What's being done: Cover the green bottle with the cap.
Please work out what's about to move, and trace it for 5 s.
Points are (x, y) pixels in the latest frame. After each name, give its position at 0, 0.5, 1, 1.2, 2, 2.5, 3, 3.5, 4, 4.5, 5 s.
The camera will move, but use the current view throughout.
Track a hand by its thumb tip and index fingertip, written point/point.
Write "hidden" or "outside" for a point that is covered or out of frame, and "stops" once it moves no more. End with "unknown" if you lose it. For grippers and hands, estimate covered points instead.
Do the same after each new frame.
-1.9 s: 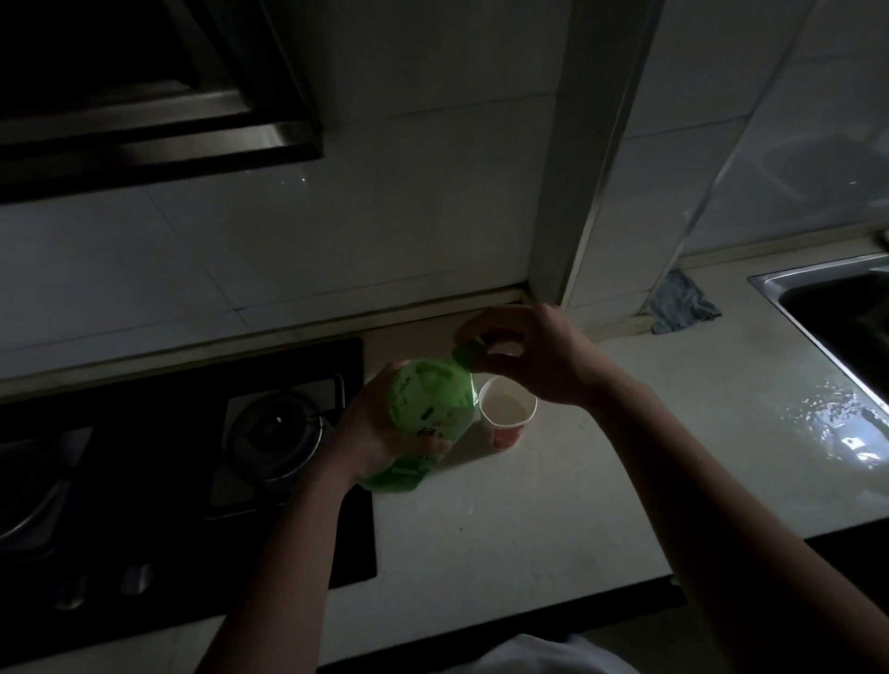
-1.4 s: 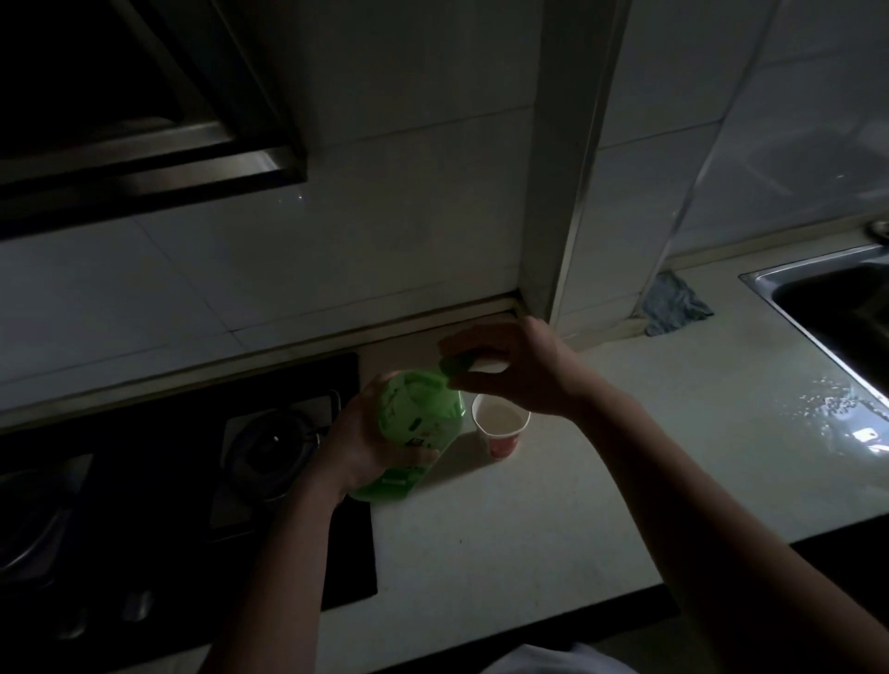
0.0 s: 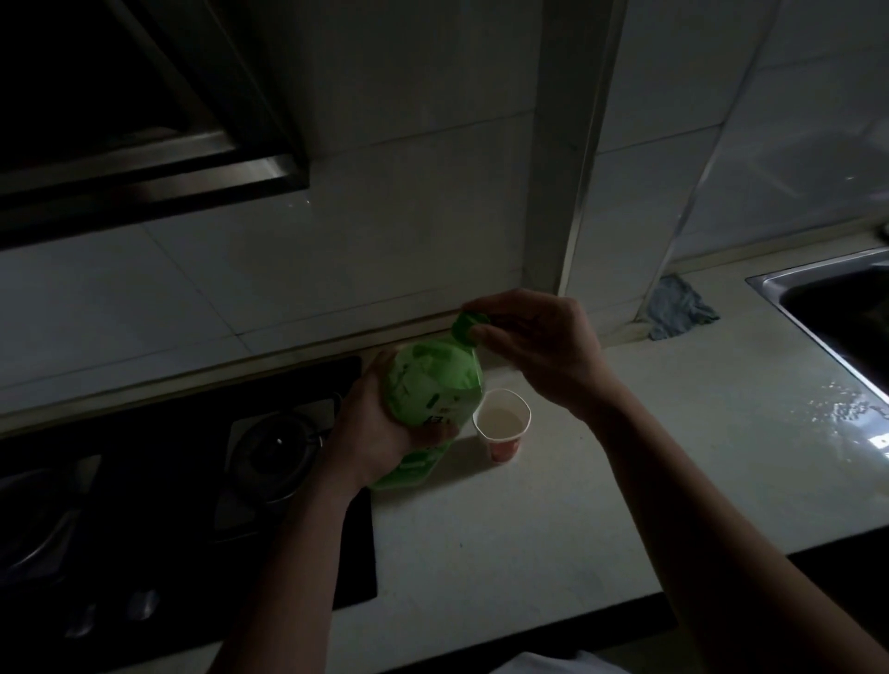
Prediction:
green tea bottle: (425, 410) (440, 402) (456, 415) (470, 408) (470, 391) (473, 389) (490, 386) (489, 379) stops
green bottle cap: (468, 328) (487, 317) (503, 316) (514, 304) (514, 298) (520, 294) (537, 290) (535, 278) (538, 268) stops
left hand: (461, 436)/(416, 353) (480, 425)/(441, 342) (480, 434)/(465, 367) (499, 432)/(481, 361) (506, 413)/(473, 341) (516, 401)/(467, 330) (536, 401)/(487, 327) (530, 393)/(481, 324) (540, 389)/(486, 320) (544, 385)/(481, 319) (537, 382)/(486, 319)
right hand: (481, 332)/(472, 307) (496, 321)/(492, 306) (526, 320)/(510, 305) (531, 304)/(521, 299) (531, 301)/(524, 296) (545, 289)/(517, 287) (563, 285)/(530, 268) (567, 275)/(535, 260) (564, 266)/(534, 251) (551, 269)/(529, 254) (553, 266)/(528, 252)

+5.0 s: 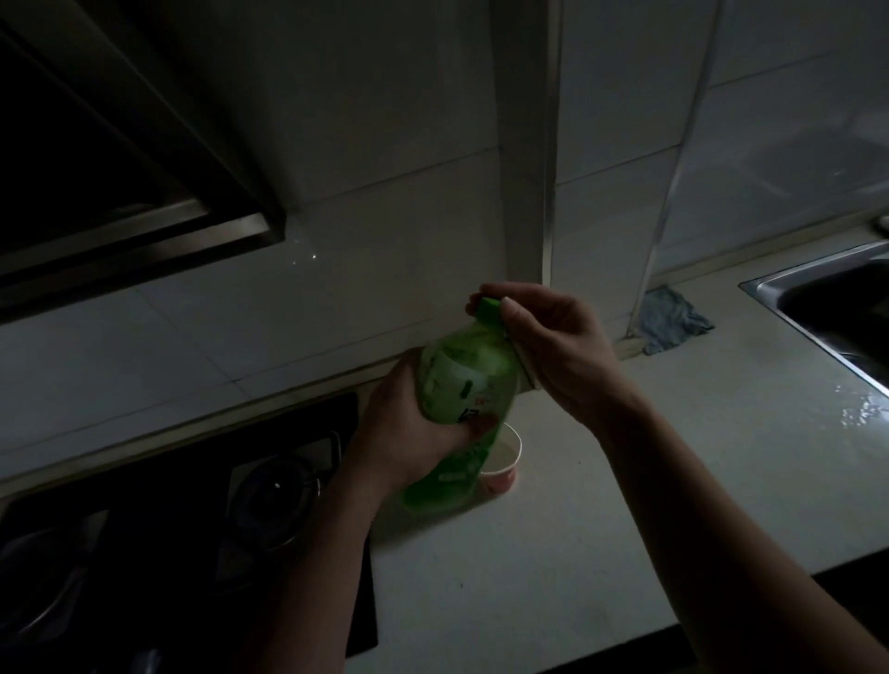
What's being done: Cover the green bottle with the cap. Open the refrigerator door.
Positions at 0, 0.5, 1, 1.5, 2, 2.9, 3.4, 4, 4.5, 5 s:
green tea bottle: (460, 416) (457, 424) (459, 428) (453, 428) (457, 409) (426, 377) (453, 372) (240, 532) hidden hidden
green bottle cap: (490, 310) (492, 317) (496, 316) (501, 317) (493, 302) (472, 320) (471, 275) (11, 378) hidden hidden
left hand: (500, 423)/(452, 359) (493, 430)/(453, 362) (494, 436)/(458, 366) (490, 437)/(460, 367) (500, 425)/(452, 348) (458, 406)/(401, 330) (500, 377)/(438, 321) (255, 512)/(174, 476) unknown
right hand: (505, 306)/(484, 292) (508, 316)/(484, 294) (513, 312)/(481, 295) (520, 311)/(485, 292) (509, 299)/(478, 281) (467, 275)/(506, 323) (495, 262)/(508, 322) (314, 477)/(256, 393) unknown

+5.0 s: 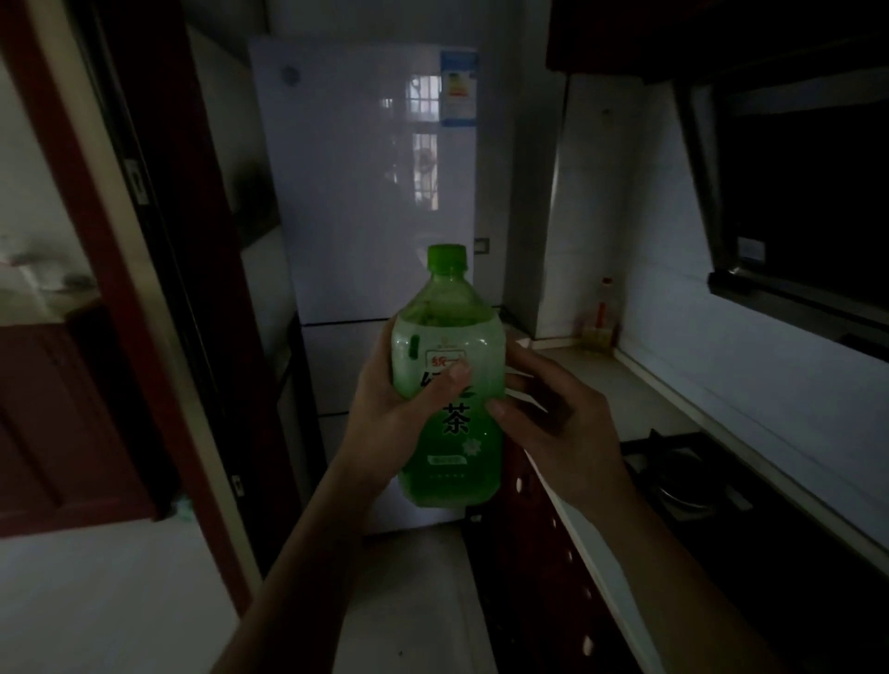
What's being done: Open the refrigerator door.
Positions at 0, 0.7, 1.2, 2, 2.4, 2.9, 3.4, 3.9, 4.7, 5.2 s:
green tea bottle: (449, 396) (405, 308) (350, 267) (328, 240) (295, 245) (283, 257) (281, 257) (278, 257) (309, 269) (297, 283)
green bottle cap: (447, 258) (389, 230) (339, 208) (306, 195) (269, 202) (257, 217) (252, 215) (254, 212) (278, 216) (267, 225)
white refrigerator door: (375, 183) (375, 183) (375, 183) (375, 183) (375, 183) (362, 185) (361, 189) (361, 188) (385, 200) (384, 195)
left hand: (458, 363)/(436, 328) (417, 279)/(386, 268) (352, 248)/(342, 242) (331, 220)/(311, 221) (297, 228)/(275, 227) (283, 239)/(255, 237) (279, 241)/(258, 238) (281, 240)/(260, 237) (309, 248)/(286, 250) (298, 263)/(276, 260)
right hand: (493, 410)/(505, 339) (434, 307)/(426, 282) (372, 260)/(372, 246) (346, 237)/(339, 224) (313, 230)/(305, 217) (304, 247)/(279, 224) (300, 252)/(272, 224) (298, 252)/(280, 227) (288, 239)/(273, 229) (313, 256)/(305, 243)

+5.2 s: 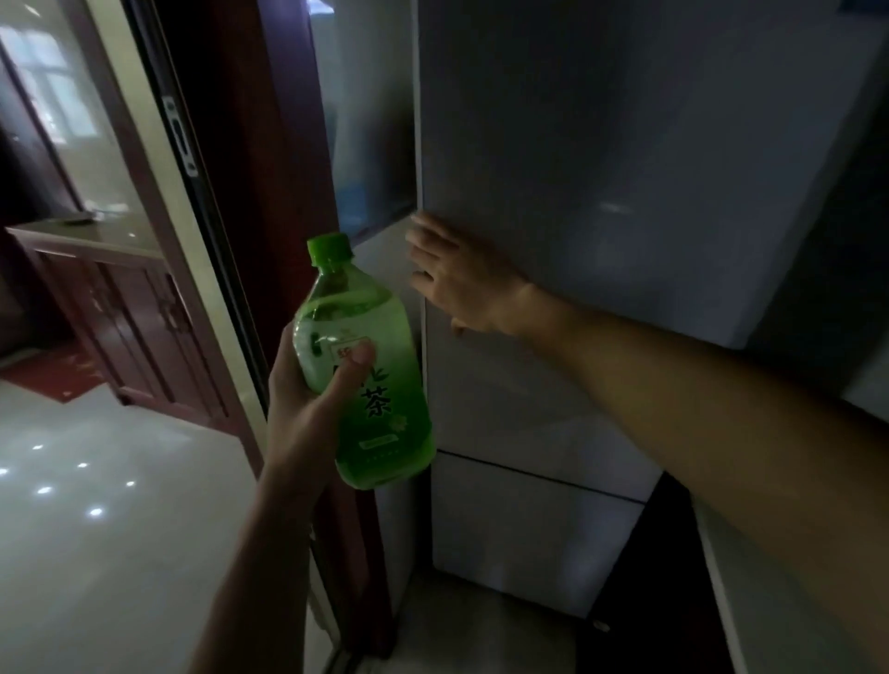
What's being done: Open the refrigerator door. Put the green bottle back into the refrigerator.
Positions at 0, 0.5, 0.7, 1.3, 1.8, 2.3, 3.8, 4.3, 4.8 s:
green tea bottle: (365, 379) (410, 450) (485, 523) outside outside outside (797, 423) (519, 304) (541, 241)
green bottle cap: (329, 249) (372, 287) (463, 327) outside hidden hidden (887, 237) (541, 189) (553, 156)
white refrigerator door: (611, 188) (645, 182) (665, 207) (708, 246) outside outside (886, 253) stops
left hand: (368, 347)/(344, 315) (412, 411)/(385, 348) (494, 471)/(445, 392) outside/(675, 563) outside outside (820, 370)/(767, 323) (538, 274)/(525, 245) (551, 214)/(532, 203)
right hand: (432, 297)/(429, 264) (491, 323)/(474, 316) (554, 357)/(522, 349) (874, 521)/(793, 469) outside outside outside (576, 307)/(587, 277) (573, 234)/(583, 207)

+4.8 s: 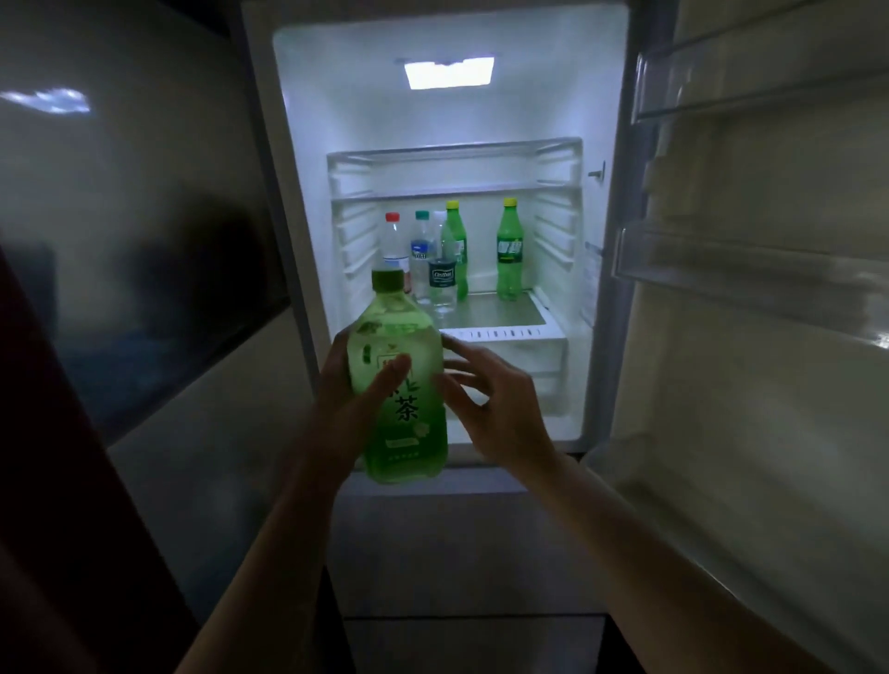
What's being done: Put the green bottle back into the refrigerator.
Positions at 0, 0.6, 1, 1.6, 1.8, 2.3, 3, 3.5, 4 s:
green tea bottle: (399, 389) (419, 307) (454, 283) (484, 274) (486, 270) stops
green bottle cap: (388, 281) (412, 229) (454, 218) (484, 220) stops
left hand: (404, 352)/(384, 329) (423, 281)/(404, 277) (460, 263)/(450, 255) (488, 255)/(473, 249) (492, 256)/(473, 250) (492, 253)/(474, 251) (468, 279)/(469, 284) (440, 320)/(435, 321) (426, 374)/(413, 370)
right hand: (439, 372)/(446, 330) (438, 295)/(447, 269) (469, 274)/(475, 251) (496, 271)/(504, 251) (498, 268)/(507, 249) (500, 262)/(508, 247) (509, 280)/(515, 291) (512, 327)/(518, 322) (525, 393)/(534, 388)

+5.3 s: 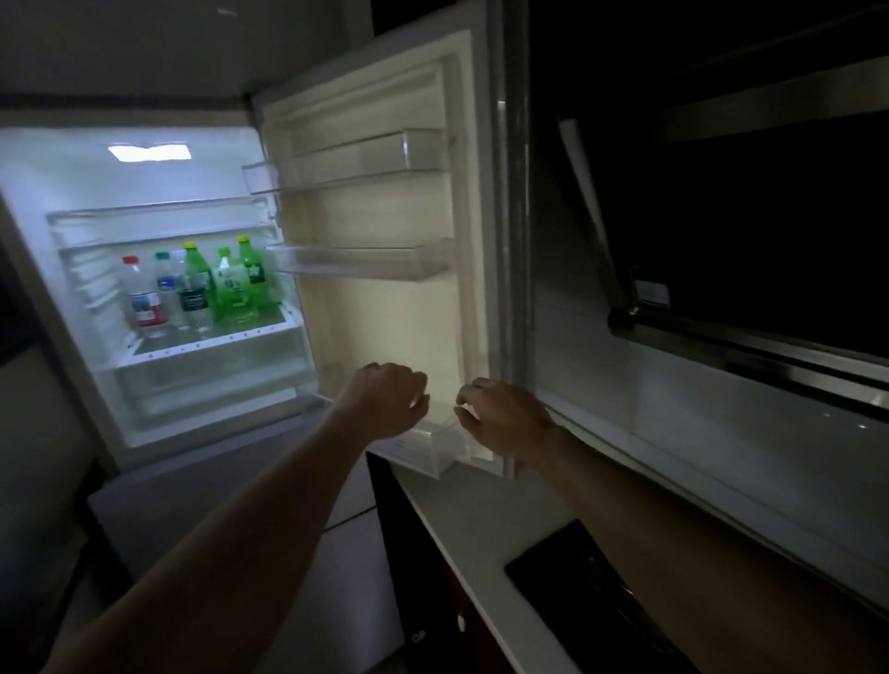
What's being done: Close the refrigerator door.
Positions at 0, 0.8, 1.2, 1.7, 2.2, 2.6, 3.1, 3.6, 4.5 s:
white refrigerator door: (382, 257) (395, 238) (391, 237) (390, 258) (295, 283) (195, 289) (181, 292) (171, 277) (165, 268)
left hand: (429, 389)/(414, 391) (534, 290)/(539, 247) (526, 294)/(531, 254) (492, 314)/(499, 264) (328, 365)/(355, 332) (221, 380)/(241, 322) (92, 330)/(56, 243) (49, 320)/outside (64, 324)/outside
right hand: (458, 403)/(460, 401) (527, 313)/(534, 313) (526, 320)/(531, 329) (493, 343)/(501, 356) (345, 401)/(371, 411) (219, 445)/(240, 353) (91, 453)/(143, 331) (107, 416)/(117, 321) (86, 359)/(85, 282)

